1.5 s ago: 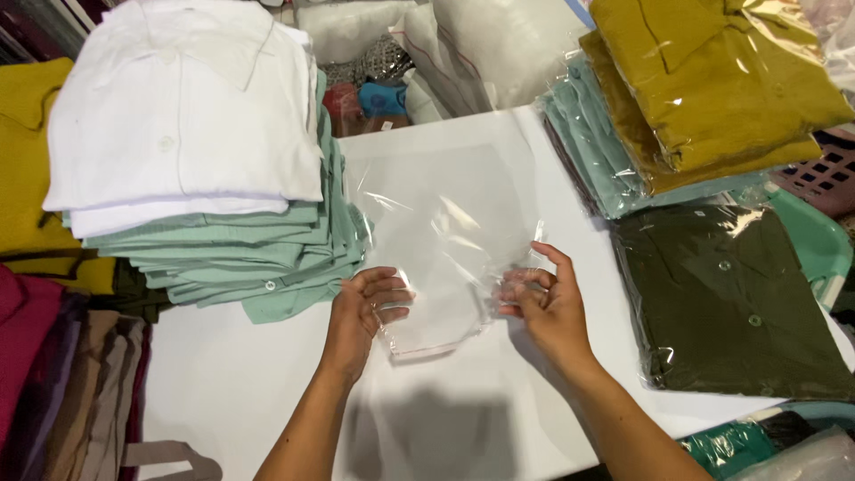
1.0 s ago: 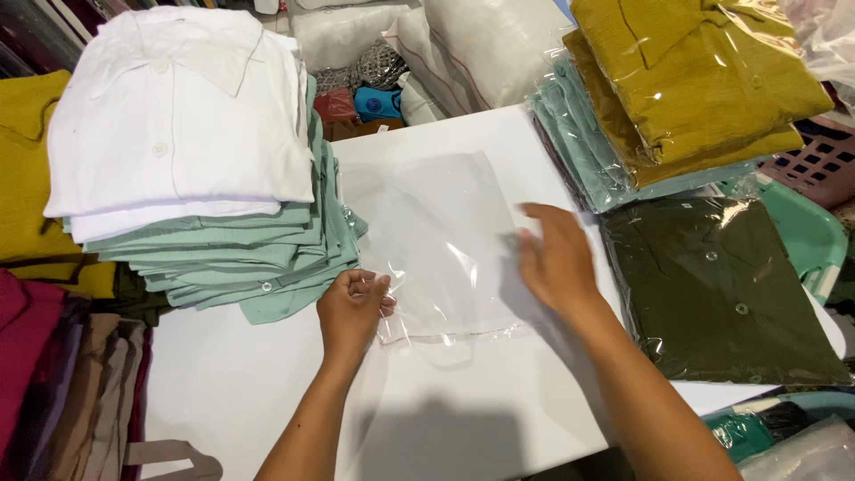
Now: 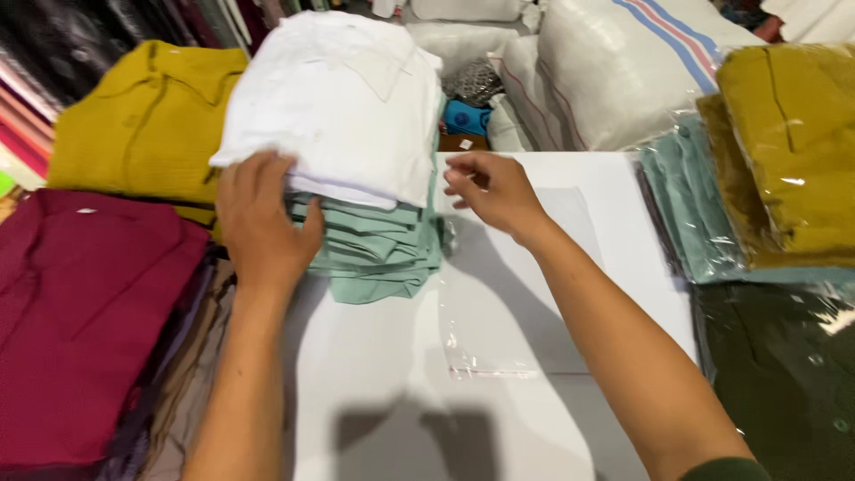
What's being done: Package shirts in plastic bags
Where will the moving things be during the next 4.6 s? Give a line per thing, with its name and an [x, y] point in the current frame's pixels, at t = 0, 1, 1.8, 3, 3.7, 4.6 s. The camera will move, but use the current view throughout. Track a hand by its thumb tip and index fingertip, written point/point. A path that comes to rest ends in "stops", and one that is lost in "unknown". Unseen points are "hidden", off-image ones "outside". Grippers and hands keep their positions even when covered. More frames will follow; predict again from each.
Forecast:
folded white shirt: [334, 110] [341, 104] [374, 142] [458, 250] [518, 336] [518, 336]
left hand: [312, 202]/[295, 162] [325, 173]/[320, 137] [293, 129]/[259, 137] [416, 242]/[392, 206] [395, 184]/[391, 188] [273, 33]/[263, 21]
right hand: [451, 178]/[453, 165] [400, 74]/[400, 110] [423, 146]/[435, 147] [502, 263]/[509, 226] [537, 210]/[551, 175] [432, 61]/[427, 57]

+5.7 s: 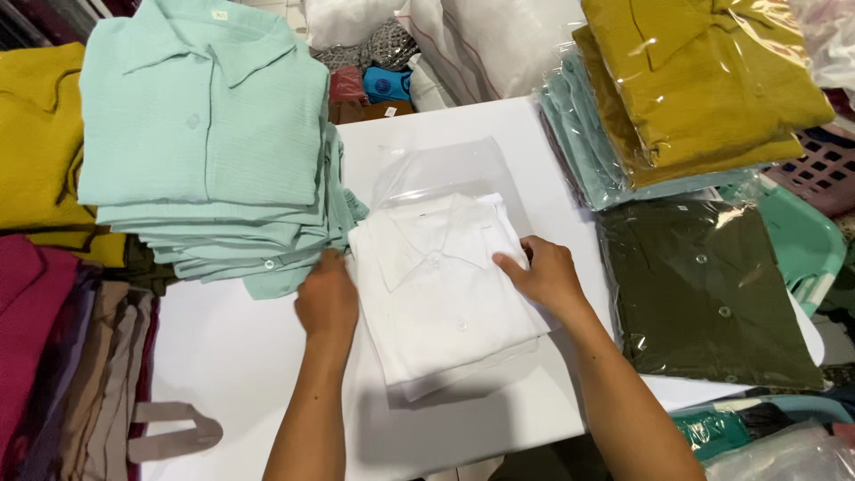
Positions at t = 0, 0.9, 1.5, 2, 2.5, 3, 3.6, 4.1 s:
clear plastic bag: [444, 180] [444, 180] [444, 180] [444, 180] [444, 180] [444, 180] [443, 225] [447, 229]
folded white shirt: [448, 287] [449, 286] [449, 287] [448, 291] [466, 279] [470, 265] [543, 266] [566, 283]
left hand: [348, 260]/[337, 263] [390, 299]/[361, 303] [393, 289]/[374, 295] [404, 295]/[385, 295] [439, 258]/[408, 259] [432, 220]/[450, 243] [431, 311]/[431, 310] [476, 290]/[485, 278]
right hand: [499, 260]/[518, 250] [506, 254]/[524, 249] [501, 258]/[516, 259] [498, 261]/[502, 270] [504, 262]/[518, 244] [467, 283]/[497, 229] [562, 279]/[564, 232] [591, 301]/[589, 277]

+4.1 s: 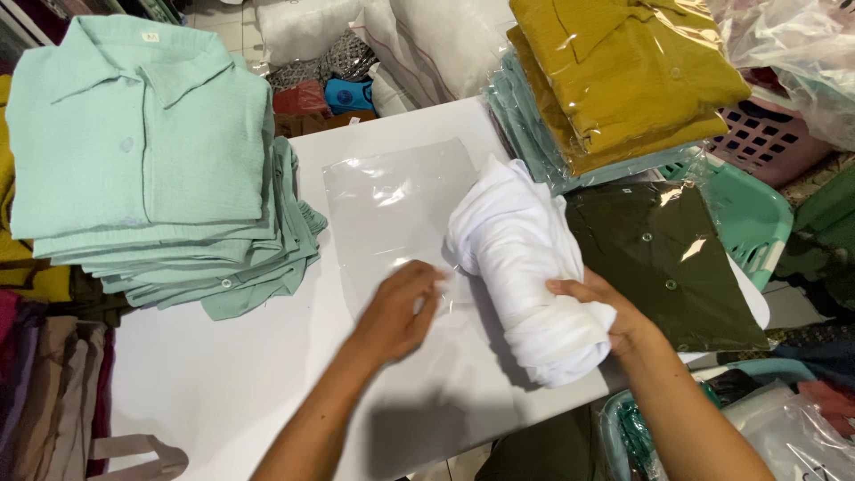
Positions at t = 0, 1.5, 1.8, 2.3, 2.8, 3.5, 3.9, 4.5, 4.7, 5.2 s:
clear plastic bag: [405, 230] [402, 220] [401, 200] [401, 184] [367, 186] [390, 196] [389, 202] [411, 197] [409, 195] [406, 207]
folded white shirt: [528, 271] [524, 274] [511, 265] [463, 284] [490, 272] [456, 253] [432, 234] [436, 217] [432, 216] [425, 224]
left hand: [434, 286]/[442, 274] [388, 286]/[396, 280] [391, 265]/[400, 252] [379, 268]/[380, 225] [376, 266]/[398, 234] [407, 277]/[444, 257] [426, 284]/[460, 278] [420, 289]/[449, 278] [411, 291]/[440, 277] [414, 291]/[445, 261]
right hand: [547, 286]/[546, 263] [539, 300]/[539, 236] [525, 298]/[518, 239] [508, 317]/[465, 272] [489, 283]/[474, 227] [456, 276]/[451, 230] [448, 250]/[440, 195] [433, 236]/[460, 183] [430, 238]/[456, 175] [449, 241]/[443, 233]

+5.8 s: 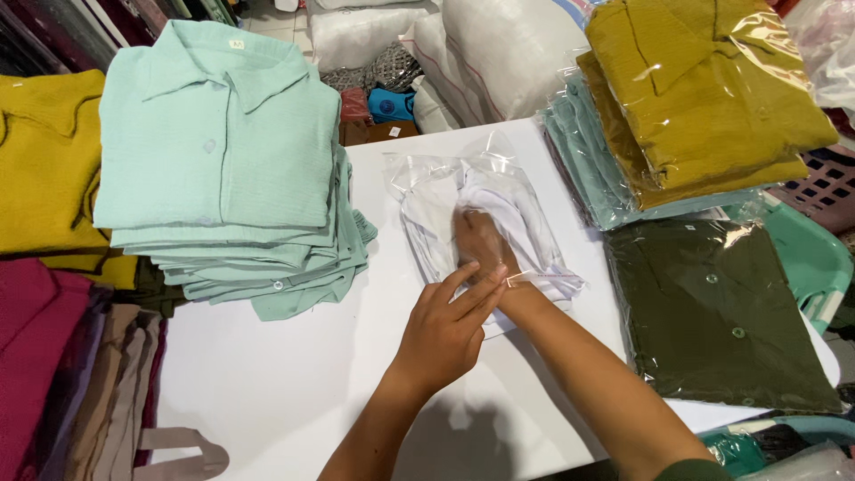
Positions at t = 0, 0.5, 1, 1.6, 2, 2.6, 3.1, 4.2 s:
left hand: [473, 315]/[506, 286] [470, 312]/[504, 292] [467, 310]/[499, 290] [457, 307]/[487, 283] [413, 283]/[426, 288] [413, 281]/[419, 297] [414, 280]/[419, 290] [416, 271]/[418, 285]
right hand: [456, 224]/[460, 214] [476, 207]/[506, 184] [460, 218]/[496, 190] [438, 224]/[447, 198] [410, 231]/[401, 207] [401, 237]/[398, 203] [407, 241]/[409, 207] [460, 264]/[505, 217]

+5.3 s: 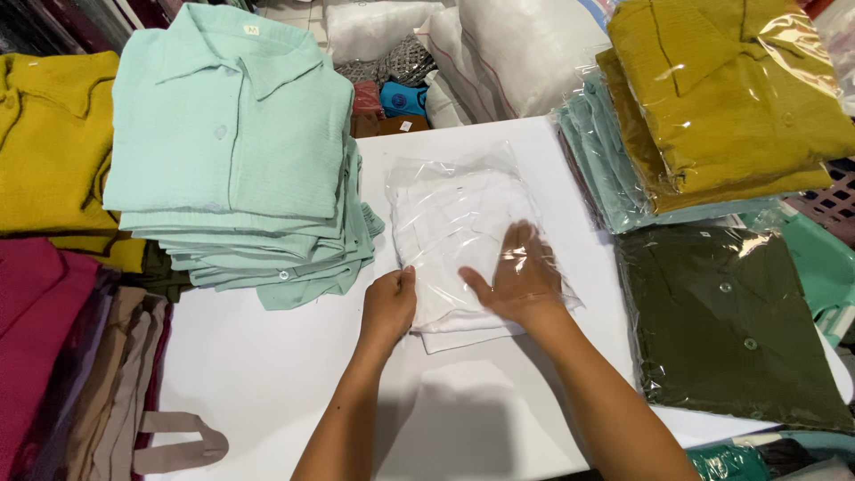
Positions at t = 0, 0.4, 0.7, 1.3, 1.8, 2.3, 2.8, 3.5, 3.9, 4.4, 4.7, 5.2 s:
clear plastic bag: [470, 238] [470, 237] [473, 242] [462, 225] [462, 217] [464, 218] [461, 224] [460, 219] [462, 212] [468, 213] stops
folded white shirt: [473, 254] [472, 256] [476, 257] [465, 237] [465, 229] [468, 226] [468, 226] [464, 224] [461, 216] stops
left hand: [406, 269]/[417, 290] [395, 265]/[399, 277] [432, 285]/[401, 269] [425, 321]/[416, 268] [415, 290]/[415, 260] [448, 307]/[419, 268] [499, 330]/[499, 312] [535, 256]/[539, 222] [528, 251]/[533, 222] [539, 259]/[535, 238] [540, 238]/[526, 210] [547, 245]/[532, 206]
right hand: [465, 275]/[510, 232] [536, 323]/[534, 326] [536, 252]/[548, 241] [532, 294]/[531, 240] [537, 270]/[546, 249] [556, 265]/[551, 245] [561, 258]/[558, 253] [562, 262]/[556, 251] [567, 260]/[558, 248] [568, 267]/[558, 251] stops

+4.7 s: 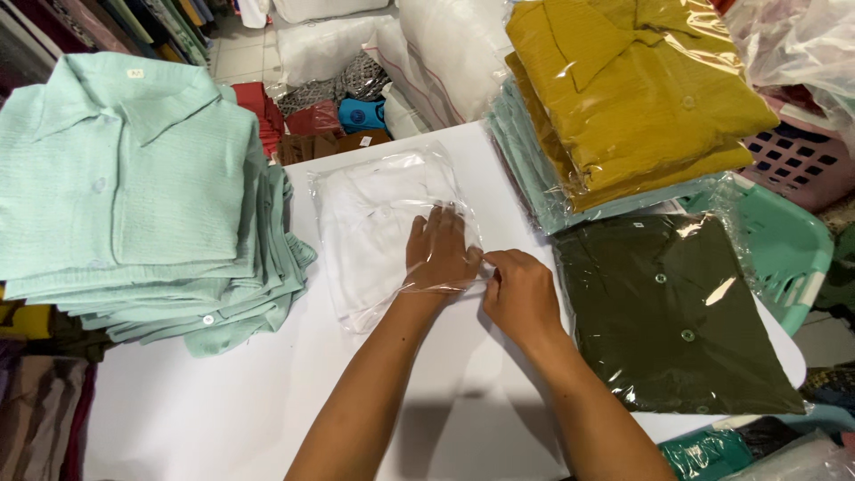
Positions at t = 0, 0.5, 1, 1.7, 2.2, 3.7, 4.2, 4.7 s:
clear plastic bag: [394, 232] [399, 230] [401, 234] [395, 238] [395, 240] [380, 244] stops
folded white shirt: [395, 235] [400, 235] [400, 235] [400, 235] [398, 237] [386, 237] [385, 238] [377, 245]
left hand: [475, 250]/[461, 221] [483, 256]/[467, 217] [447, 311]/[428, 259] [351, 312]/[340, 311] [344, 315]/[336, 319] [325, 312]/[315, 307] [328, 303]/[335, 305] [340, 299]/[337, 298]
right hand: [498, 279]/[486, 258] [501, 281]/[489, 264] [501, 292]/[490, 270] [437, 326]/[463, 339] [378, 319]/[362, 287] [379, 270]/[416, 222] [420, 311]/[437, 253] [386, 240]/[400, 238]

